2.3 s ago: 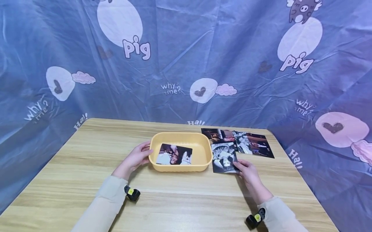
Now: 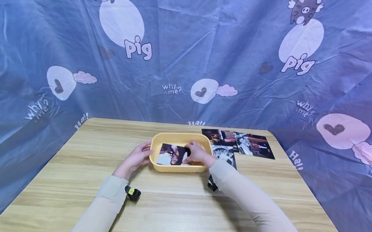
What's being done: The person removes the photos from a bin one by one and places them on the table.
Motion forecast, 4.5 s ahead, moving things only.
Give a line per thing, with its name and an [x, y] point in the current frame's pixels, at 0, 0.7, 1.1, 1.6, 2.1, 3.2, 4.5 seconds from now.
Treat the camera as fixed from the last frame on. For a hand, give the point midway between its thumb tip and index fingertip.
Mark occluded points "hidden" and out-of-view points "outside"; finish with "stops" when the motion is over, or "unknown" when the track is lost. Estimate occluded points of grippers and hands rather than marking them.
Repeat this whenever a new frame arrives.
color photo with white and dark purple areas: [174, 155] [175, 153] [177, 150] [191, 134] [225, 133] [241, 160] [241, 161]
right hand: [187, 156] [188, 151] [192, 144] [207, 134] [241, 137] [254, 168] [253, 149]

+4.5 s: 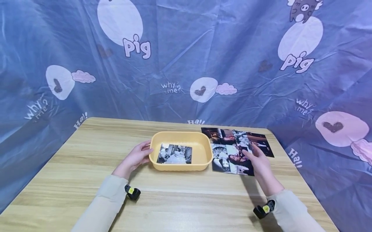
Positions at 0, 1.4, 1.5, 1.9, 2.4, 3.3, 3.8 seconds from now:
black-and-white group photo: [174, 155] [174, 155] [174, 155] [174, 154] [174, 153] [179, 145] hidden
right hand: [253, 148] [187, 152] [187, 153] [187, 155] [188, 154] [196, 141] unknown

